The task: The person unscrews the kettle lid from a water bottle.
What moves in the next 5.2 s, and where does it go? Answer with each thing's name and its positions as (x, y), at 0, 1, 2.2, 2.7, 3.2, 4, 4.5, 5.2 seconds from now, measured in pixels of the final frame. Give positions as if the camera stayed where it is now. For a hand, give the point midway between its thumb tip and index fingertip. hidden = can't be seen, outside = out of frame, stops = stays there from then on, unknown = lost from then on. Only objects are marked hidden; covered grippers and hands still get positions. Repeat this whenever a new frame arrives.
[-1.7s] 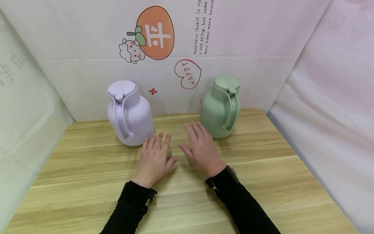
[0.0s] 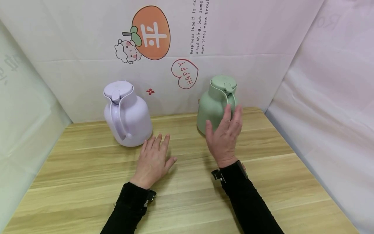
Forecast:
green kettle: (217, 109) (216, 110) (217, 113) (217, 113) (213, 115) (205, 117) (201, 119) (196, 121)
green kettle lid: (223, 82) (224, 82) (222, 85) (221, 85) (216, 86) (208, 89) (203, 90) (196, 93)
right hand: (222, 114) (233, 111) (222, 113) (222, 115) (219, 116) (212, 117) (208, 119) (202, 123)

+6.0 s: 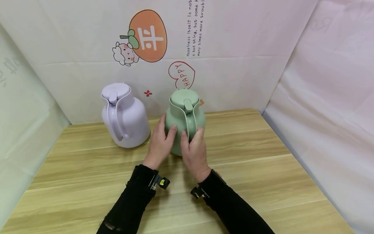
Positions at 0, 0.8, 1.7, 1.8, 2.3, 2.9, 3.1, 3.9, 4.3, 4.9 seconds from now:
green kettle: (185, 126) (179, 131) (175, 135) (175, 135) (175, 136) stops
green kettle lid: (185, 98) (178, 103) (174, 106) (174, 106) (174, 107) stops
left hand: (173, 118) (166, 124) (162, 128) unknown
right hand: (191, 129) (185, 135) (182, 140) (181, 141) (181, 143) (180, 144) stops

